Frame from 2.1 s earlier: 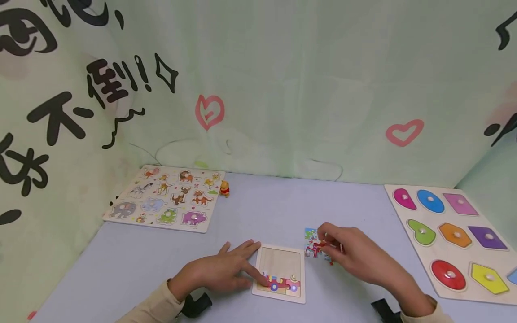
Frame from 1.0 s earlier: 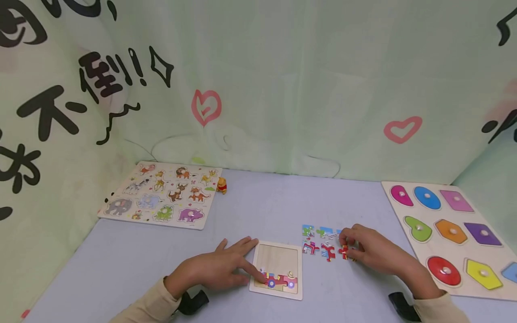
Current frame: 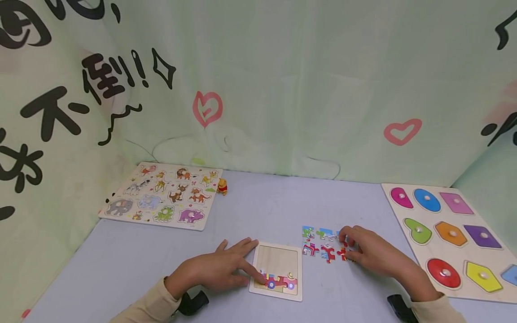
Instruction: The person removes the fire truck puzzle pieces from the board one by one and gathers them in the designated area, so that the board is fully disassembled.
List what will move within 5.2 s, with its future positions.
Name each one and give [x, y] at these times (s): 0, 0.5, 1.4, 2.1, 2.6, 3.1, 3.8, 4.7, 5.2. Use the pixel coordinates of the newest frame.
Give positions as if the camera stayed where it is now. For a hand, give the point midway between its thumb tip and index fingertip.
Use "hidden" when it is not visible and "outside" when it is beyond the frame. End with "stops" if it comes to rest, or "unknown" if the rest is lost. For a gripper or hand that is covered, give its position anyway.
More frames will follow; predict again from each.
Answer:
red and white truck rear puzzle piece: [260, 280] hidden hidden [261, 279] [262, 278] [268, 265] [309, 267] stops
right hand: [345, 248] [339, 241] [270, 285] [270, 278] [267, 274] [273, 266] [312, 262] stops

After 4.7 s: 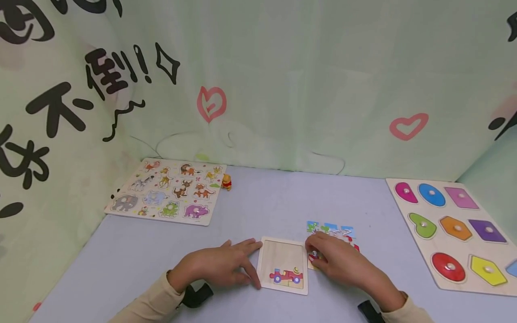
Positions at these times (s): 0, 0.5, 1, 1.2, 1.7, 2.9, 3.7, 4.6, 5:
red truck body puzzle piece with blue wheel: [279, 276] [279, 276] [279, 276] [279, 276] [279, 276] [279, 277] [279, 278] [333, 264] [332, 264]
right hand: [314, 255] [314, 254] [314, 251] [314, 250] [286, 264] [284, 277] [284, 276] [335, 264] [332, 264]

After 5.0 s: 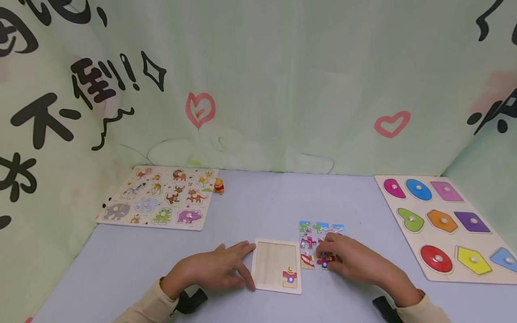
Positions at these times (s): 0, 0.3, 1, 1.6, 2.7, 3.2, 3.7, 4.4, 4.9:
truck front puzzle piece with blue wheel: [290, 278] [290, 278] [290, 278] [290, 278] [289, 278] [292, 272] [351, 258] stops
right hand: [325, 262] [324, 262] [326, 259] [305, 255] [293, 278] [296, 273] [346, 262] stops

